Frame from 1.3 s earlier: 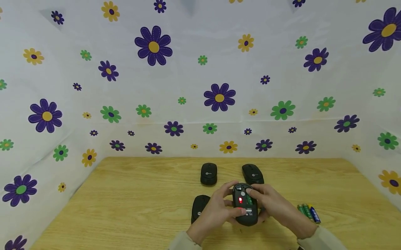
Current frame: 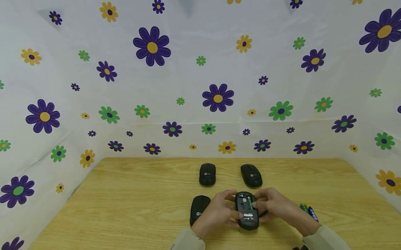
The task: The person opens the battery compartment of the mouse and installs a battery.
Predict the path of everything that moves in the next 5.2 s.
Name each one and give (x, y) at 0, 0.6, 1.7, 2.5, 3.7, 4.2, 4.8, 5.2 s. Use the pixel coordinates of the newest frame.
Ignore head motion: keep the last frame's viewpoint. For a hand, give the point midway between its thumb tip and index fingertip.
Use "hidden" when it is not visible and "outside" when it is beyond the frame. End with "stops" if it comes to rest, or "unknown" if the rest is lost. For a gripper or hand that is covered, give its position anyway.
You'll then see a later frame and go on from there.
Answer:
left hand: (241, 201) (243, 204) (239, 183) (237, 172) (243, 170) stops
right hand: (251, 200) (253, 202) (258, 175) (261, 168) (255, 168) stops

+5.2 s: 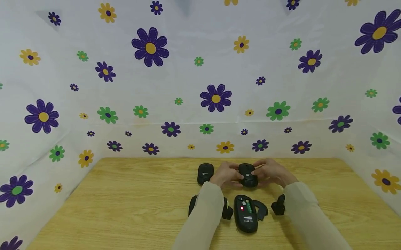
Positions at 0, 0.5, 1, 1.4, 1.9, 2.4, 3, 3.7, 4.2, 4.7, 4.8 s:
black wireless mouse: (247, 175) (249, 173) (248, 175) (247, 177) (244, 184) (240, 189) (239, 195) (240, 203) stops
left hand: (242, 171) (243, 169) (242, 169) (242, 172) (237, 177) (233, 182) (231, 188) (231, 197) (229, 197) stops
right hand: (253, 168) (254, 167) (252, 168) (251, 170) (250, 176) (247, 181) (246, 186) (247, 194) stops

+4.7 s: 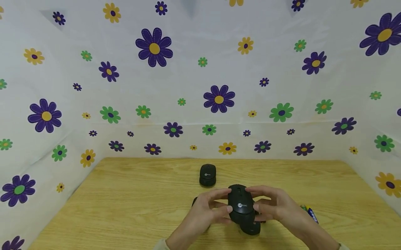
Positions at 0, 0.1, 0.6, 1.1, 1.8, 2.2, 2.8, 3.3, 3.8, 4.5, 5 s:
black wireless mouse: (241, 204) (241, 204) (241, 203) (242, 204) (241, 212) stops
black battery cover: hidden hidden hidden (244, 194) (244, 196) (245, 197) (245, 197) (245, 197) (244, 194) (243, 190) (245, 179)
left hand: (232, 196) (231, 196) (233, 198) (235, 201) stops
right hand: (248, 194) (248, 196) (247, 202) (245, 199) (243, 192) (240, 193) (240, 194) (240, 194) (239, 192) (238, 188) (241, 178)

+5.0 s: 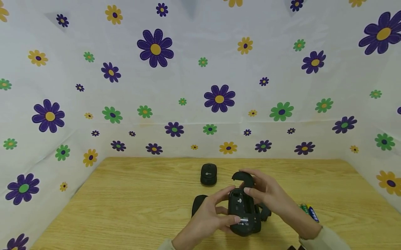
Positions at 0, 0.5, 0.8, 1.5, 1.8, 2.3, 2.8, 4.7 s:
black battery cover: (246, 178) (247, 172) (252, 167) (256, 160) (258, 157) (257, 158) (255, 158) (267, 173)
right hand: (241, 177) (243, 171) (248, 166) (253, 158) (256, 156) (258, 155) (256, 156) (276, 166)

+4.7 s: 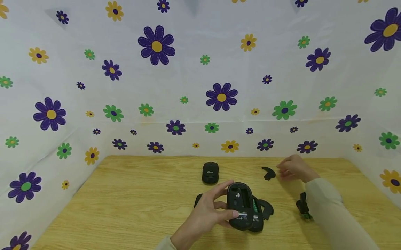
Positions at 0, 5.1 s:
right hand: (278, 165) (307, 190)

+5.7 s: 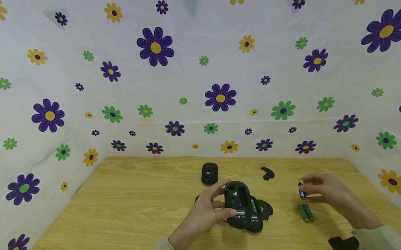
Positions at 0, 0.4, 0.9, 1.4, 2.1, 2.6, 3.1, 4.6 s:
blue and yellow battery: (302, 189) (296, 187) (285, 188) (270, 184) (259, 182) (254, 185) (247, 189) (243, 197)
right hand: (298, 182) (292, 182) (282, 181) (267, 177) (257, 175) (252, 177) (246, 181) (247, 183)

